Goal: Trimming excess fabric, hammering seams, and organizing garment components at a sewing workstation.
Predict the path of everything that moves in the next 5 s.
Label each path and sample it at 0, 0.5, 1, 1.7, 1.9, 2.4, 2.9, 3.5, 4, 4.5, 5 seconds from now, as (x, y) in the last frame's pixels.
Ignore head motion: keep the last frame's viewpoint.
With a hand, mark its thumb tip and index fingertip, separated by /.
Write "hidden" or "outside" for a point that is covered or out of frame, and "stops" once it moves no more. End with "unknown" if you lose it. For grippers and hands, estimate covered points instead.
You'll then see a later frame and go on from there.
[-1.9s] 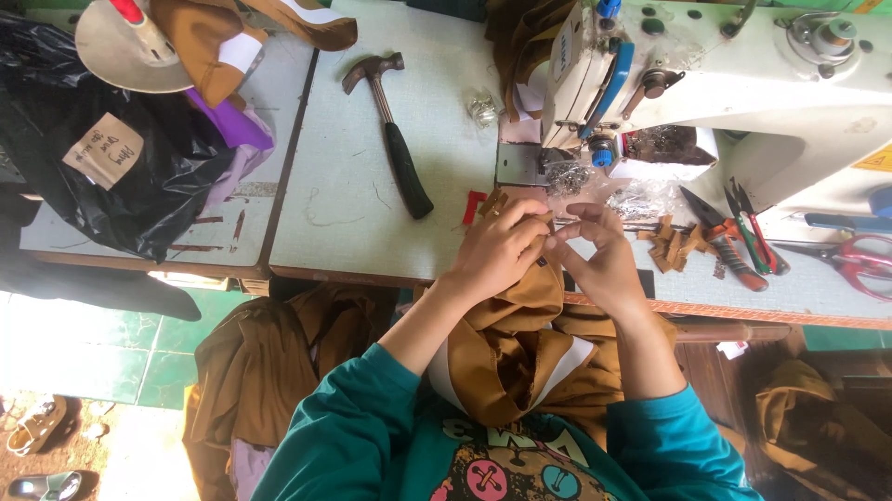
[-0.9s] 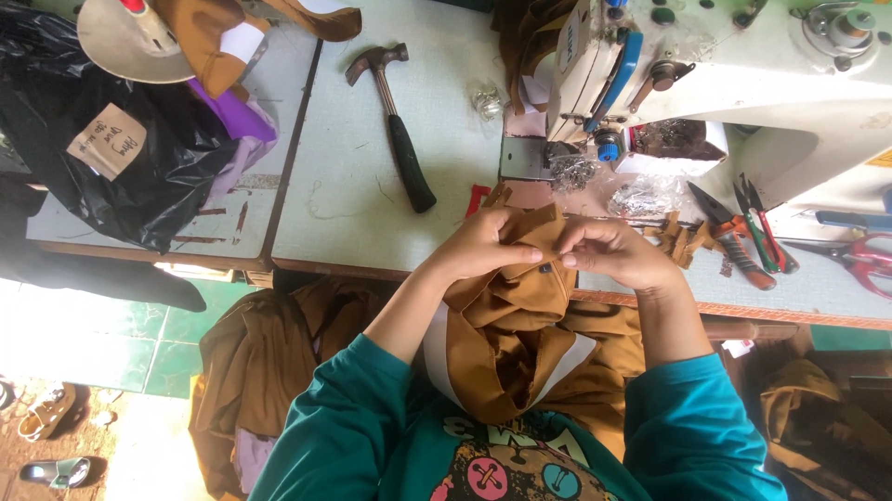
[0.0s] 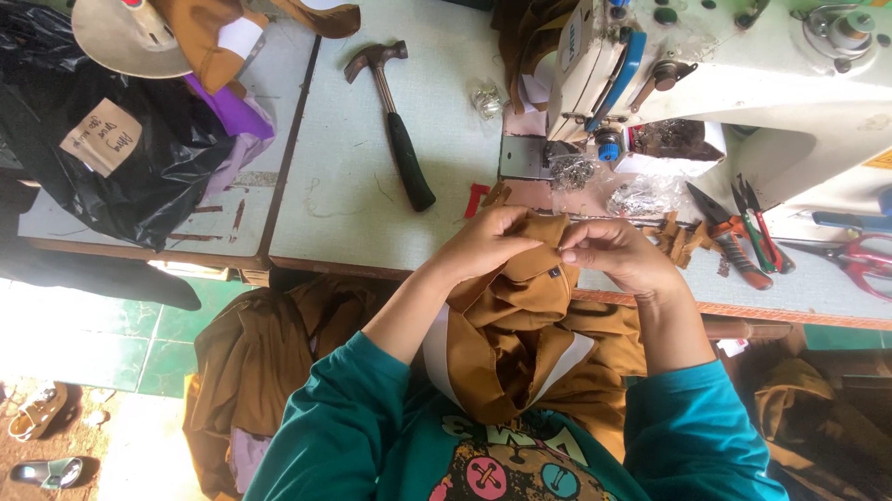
left hand: (541, 242)/(548, 231) (533, 230)/(546, 233) (535, 226)/(550, 224) (528, 226)/(545, 223) (529, 225)/(546, 222) (527, 229)/(541, 225) (536, 234)/(542, 235) (529, 223)/(536, 234) (529, 227)/(540, 232) (543, 245)/(538, 243) (544, 250)/(540, 238)
right hand: (565, 256)/(562, 252) (564, 262)/(559, 257) (558, 261)/(554, 258) (557, 262)/(553, 257) (554, 261)/(551, 257) (553, 264)/(550, 258) (548, 262)/(548, 256) (552, 260)/(550, 254) (554, 261)/(552, 255) (548, 261)/(547, 255) (542, 262)/(548, 253)

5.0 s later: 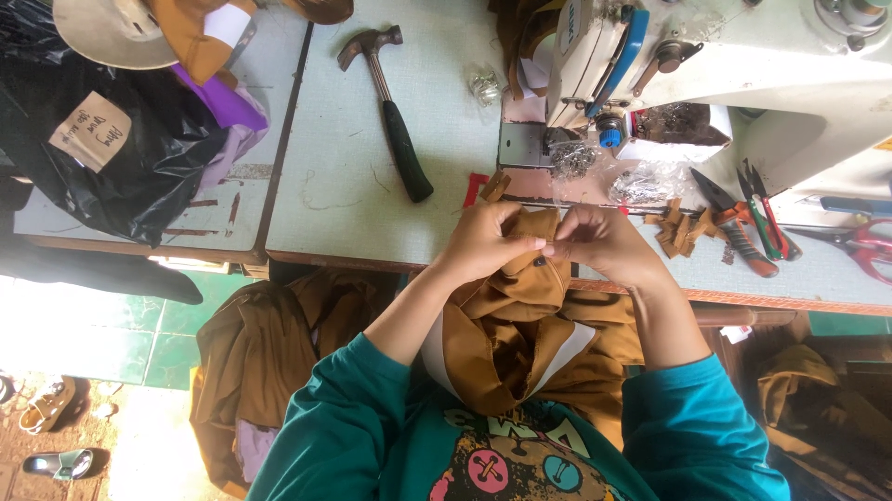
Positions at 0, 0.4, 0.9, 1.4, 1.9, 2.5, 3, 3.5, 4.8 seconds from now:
brown garment with white lining: (519, 328) (518, 328) (519, 329) (514, 326) (514, 330) (515, 330) (515, 333) (519, 348) (526, 344)
left hand: (544, 241)/(539, 228) (539, 247)/(535, 238) (527, 244)/(522, 242) (526, 233)/(520, 225) (528, 238)/(526, 234) (527, 236)/(531, 226) (532, 242)/(536, 238) (515, 269)/(528, 272) (499, 320)/(457, 244)
right hand: (542, 253)/(548, 243) (533, 253)/(541, 243) (532, 245)/(529, 242) (532, 247)/(534, 240) (537, 243)/(539, 245) (527, 248)/(538, 236) (543, 247)/(550, 240) (538, 267)/(542, 265) (534, 279)/(532, 279)

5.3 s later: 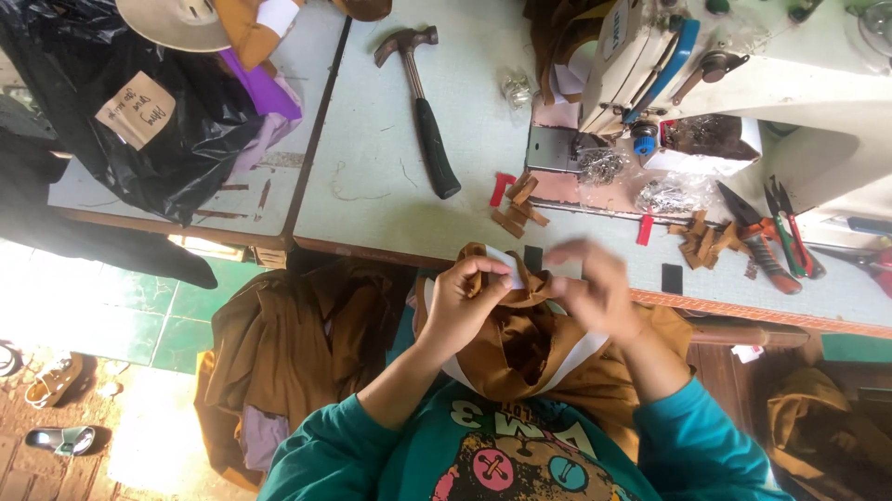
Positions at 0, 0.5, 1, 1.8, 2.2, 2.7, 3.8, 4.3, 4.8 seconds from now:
brown garment with white lining: (537, 341) (517, 332) (539, 306) (535, 301) (526, 294) (514, 295) (517, 296) (528, 312) (530, 316)
red fabric strip: (500, 188) (460, 135) (455, 120) stops
small bunch of brown fabric scraps: (519, 206) (468, 159) (464, 150) stops
small metal fastener plate: hidden hidden hidden hidden hidden hidden (533, 182) (541, 237) (545, 238)
left hand: (515, 284)/(514, 271) (509, 278)/(503, 267) (533, 219)/(530, 211) (507, 224)/(505, 214) (513, 229)/(513, 212) (511, 230)/(510, 215) (511, 222)/(506, 207) (532, 237)/(525, 224) (534, 243)/(532, 231)
right hand: (543, 274)/(541, 259) (500, 192)/(495, 165) (565, 216)/(565, 207) (551, 232)/(541, 235) (535, 145)/(528, 142) (525, 132)/(513, 125) (545, 188)/(533, 179) (549, 241)/(536, 238) (552, 239)/(547, 233)

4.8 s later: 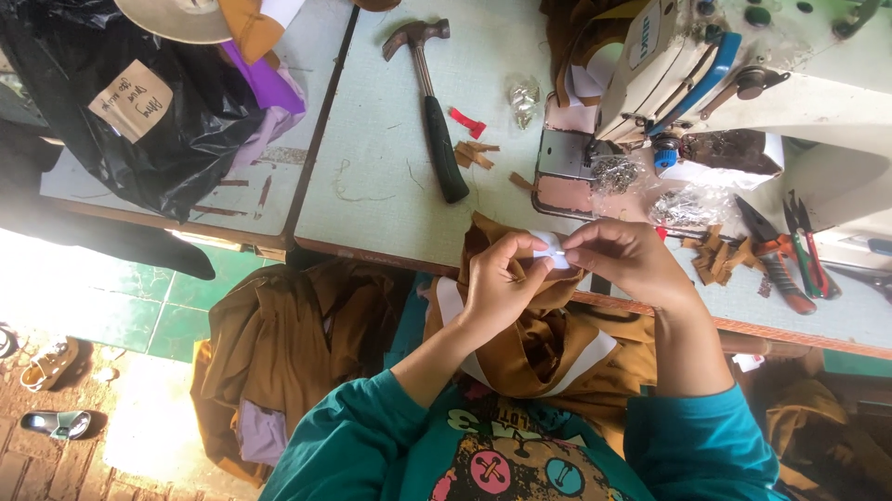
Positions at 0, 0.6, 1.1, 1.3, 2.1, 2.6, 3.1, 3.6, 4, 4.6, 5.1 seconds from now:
brown garment with white lining: (541, 334) (542, 337) (541, 336) (541, 337) (574, 341) (576, 342) (568, 340) (558, 346) (550, 345) (518, 338) (497, 333)
orange-handled pliers: (772, 250) (772, 250) (772, 250) (772, 250) (772, 250) (772, 250) (772, 250) (785, 247) (724, 309) (552, 324) (551, 316)
green and red thread snips: (804, 246) (804, 246) (804, 246) (804, 246) (804, 246) (800, 222) (714, 258) stops
left hand: (548, 258)/(546, 245) (553, 259)/(561, 250) (548, 258)/(548, 252) (546, 258)/(547, 253) (556, 260)/(560, 254) (555, 258)/(557, 256) (555, 258)/(558, 256) (542, 260)/(548, 257) (533, 256)/(536, 252) (537, 251)/(544, 242) (539, 237)/(546, 228)
right hand: (567, 255)/(562, 248) (564, 260)/(555, 252) (564, 266)/(568, 258) (565, 264)/(569, 260) (711, 259)/(713, 243) (785, 255)/(785, 260) (765, 251)/(768, 246) (774, 263)/(802, 267) (727, 305)/(702, 308) (575, 345)/(557, 352) (580, 334)/(554, 341)

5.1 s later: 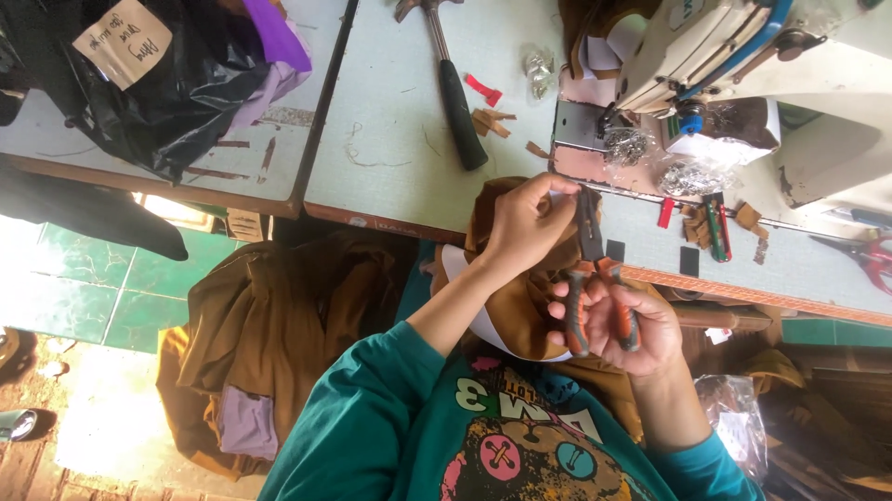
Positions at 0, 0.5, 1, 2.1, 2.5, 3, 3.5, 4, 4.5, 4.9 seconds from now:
brown garment with white lining: (530, 295) (533, 296) (543, 301) (586, 316) (579, 312) (571, 309) (572, 308) (577, 305) stops
orange-handled pliers: (595, 271) (604, 271) (605, 279) (624, 283) (651, 289) (623, 264) (609, 266) (612, 268) (774, 237) (760, 215)
left hand: (573, 199)/(581, 188) (562, 204)/(571, 192) (574, 216)/(585, 205) (605, 228)/(621, 220) (597, 222)/(608, 210) (584, 221)/(598, 203) (579, 220)/(594, 200) (580, 220)/(596, 202) (573, 219)/(581, 206) (575, 215)/(573, 209)
right hand: (617, 291)/(592, 298) (628, 298)/(607, 306) (624, 301)/(606, 311) (600, 296)/(597, 305) (632, 304)/(626, 300) (620, 288)/(630, 284) (603, 292)/(614, 286) (599, 299)/(606, 306) (753, 253)/(768, 264) (741, 223)/(771, 235)

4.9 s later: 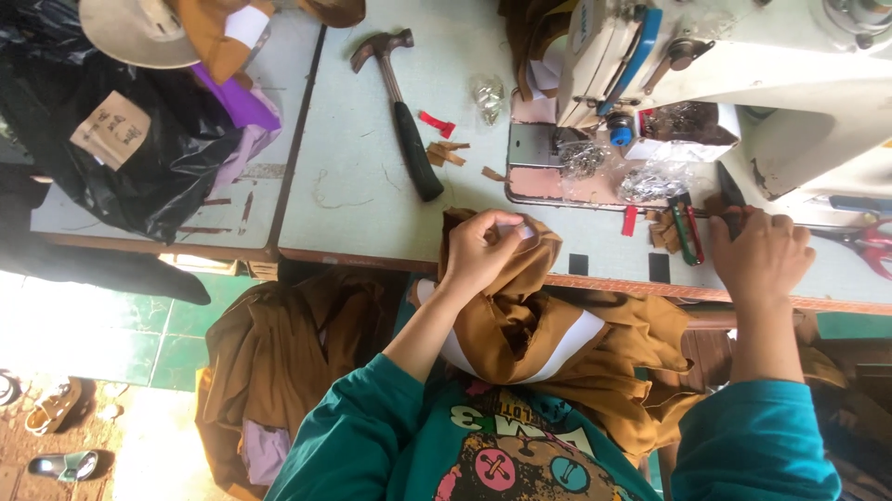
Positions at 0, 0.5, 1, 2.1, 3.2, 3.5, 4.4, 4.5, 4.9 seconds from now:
brown garment with white lining: (541, 320) (502, 327) (498, 300) (507, 309) (474, 311) (494, 293) (508, 306) stops
claw hammer with black grip: (401, 111) (401, 111) (401, 111) (401, 111) (403, 107) (420, 85) (562, 261) stops
left hand: (521, 231)/(521, 224) (458, 248)/(459, 241) (494, 212)/(497, 199) (514, 244)/(520, 225) (490, 239)/(492, 228) (497, 248)/(496, 221) (506, 257)/(509, 222) stops
right hand: (715, 217)/(752, 226) (479, 291)/(480, 238) (508, 201)/(496, 190) (514, 237)/(508, 231) (411, 146)/(413, 123) (434, 124)/(440, 118) (583, 307)/(577, 258) stops

